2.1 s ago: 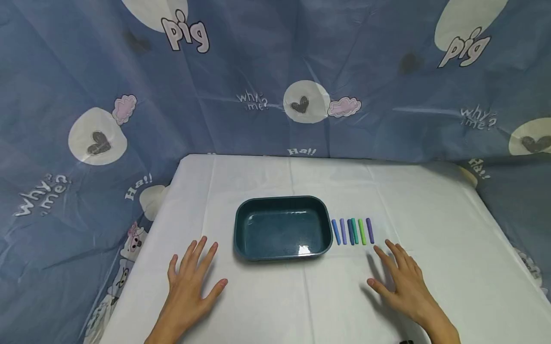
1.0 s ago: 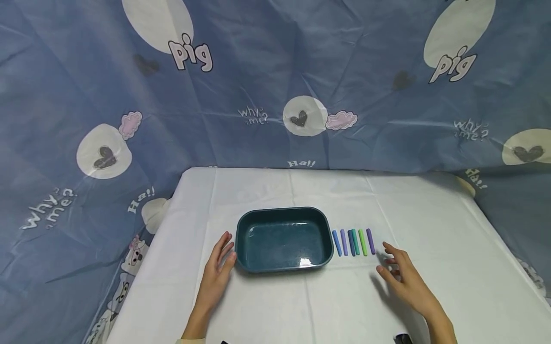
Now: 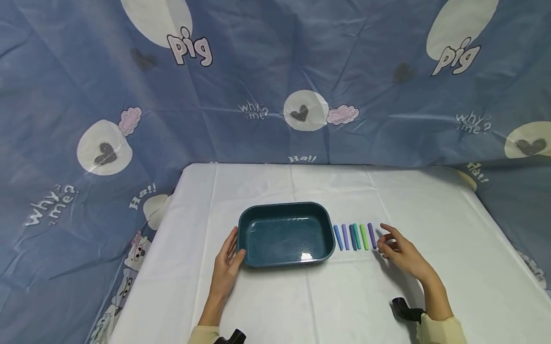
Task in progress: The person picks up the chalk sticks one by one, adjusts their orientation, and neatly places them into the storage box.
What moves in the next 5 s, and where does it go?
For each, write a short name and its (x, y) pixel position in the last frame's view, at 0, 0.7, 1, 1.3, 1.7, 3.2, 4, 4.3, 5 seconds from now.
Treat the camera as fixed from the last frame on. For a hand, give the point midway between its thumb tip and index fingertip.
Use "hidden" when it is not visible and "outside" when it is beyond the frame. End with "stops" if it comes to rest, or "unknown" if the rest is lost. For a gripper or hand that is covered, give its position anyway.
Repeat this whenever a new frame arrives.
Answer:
dark purple chalk stick: (372, 235) (372, 235) (372, 236) (371, 235) (371, 234) (362, 220) (352, 219) (350, 220) (344, 221)
right hand: (373, 235) (367, 230) (365, 231) (364, 231) (364, 231) (357, 219) (347, 217) (344, 218) (338, 218)

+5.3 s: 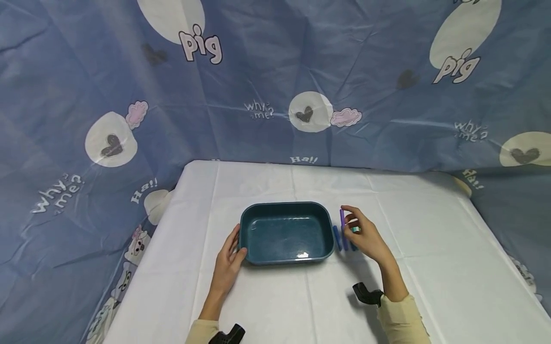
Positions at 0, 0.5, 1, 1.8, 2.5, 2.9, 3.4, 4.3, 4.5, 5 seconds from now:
dark purple chalk stick: (343, 220) (336, 219) (332, 219) (330, 219) (322, 218) (316, 220) (312, 218) (288, 223) (283, 224) (278, 228)
right hand: (336, 217) (330, 217) (326, 217) (324, 217) (317, 217) (310, 218) (306, 217) (282, 222) (278, 222) (272, 226)

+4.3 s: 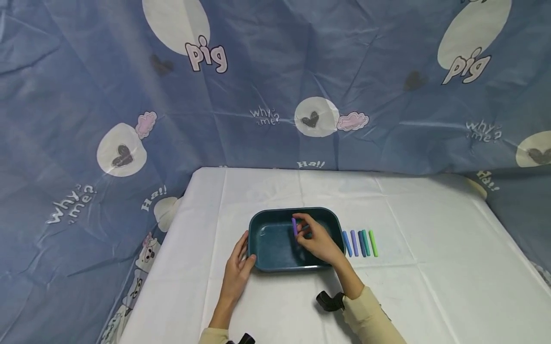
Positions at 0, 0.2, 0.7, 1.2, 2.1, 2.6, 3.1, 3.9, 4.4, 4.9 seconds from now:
dark purple chalk stick: (295, 228) (290, 230) (286, 234) (283, 237) (278, 241) stops
right hand: (290, 227) (286, 228) (279, 232) (278, 236) (271, 238) (269, 239) (269, 238) (271, 234) (277, 226) (286, 225)

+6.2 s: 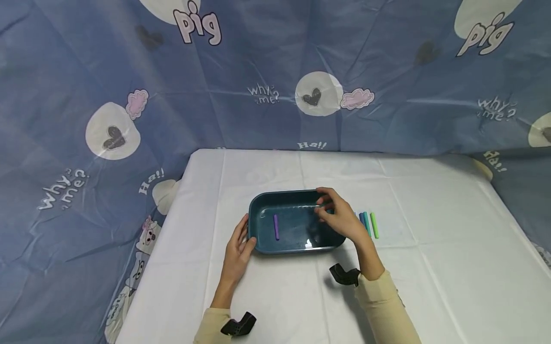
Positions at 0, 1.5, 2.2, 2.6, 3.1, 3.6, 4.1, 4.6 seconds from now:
right hand: (309, 200) (328, 202) (339, 204) (346, 205) (356, 210) (364, 213) (368, 217) (368, 222)

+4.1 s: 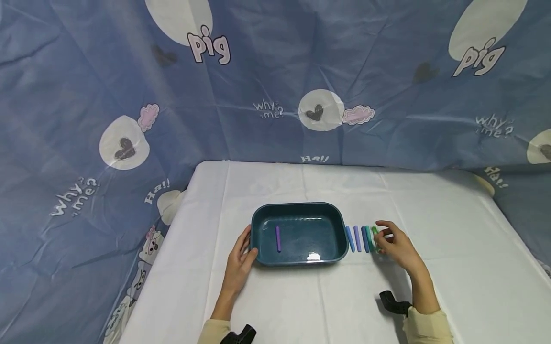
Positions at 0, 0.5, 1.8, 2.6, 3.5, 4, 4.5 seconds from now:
lime green chalk stick: (377, 240) (377, 238) (379, 236) (379, 235) (377, 232) (371, 230) (365, 226)
right hand: (369, 228) (370, 234) (374, 234) (373, 230) (372, 227) (366, 223) (360, 221)

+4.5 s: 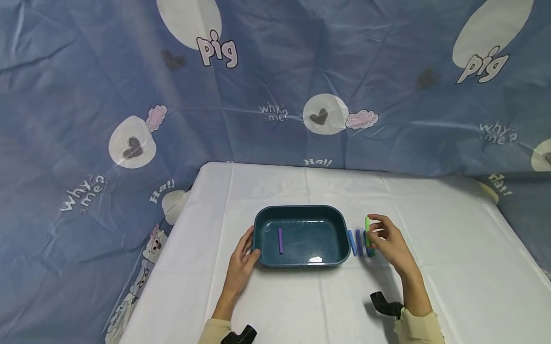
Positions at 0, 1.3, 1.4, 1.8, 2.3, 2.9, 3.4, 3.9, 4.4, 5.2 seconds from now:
lime green chalk stick: (368, 229) (355, 230) (354, 230) (355, 229) (350, 226) (339, 226) (328, 228) (319, 225) (314, 226) (305, 226)
right hand: (362, 224) (349, 224) (349, 223) (349, 223) (344, 219) (333, 220) (322, 220) (314, 219) (308, 219) (299, 220)

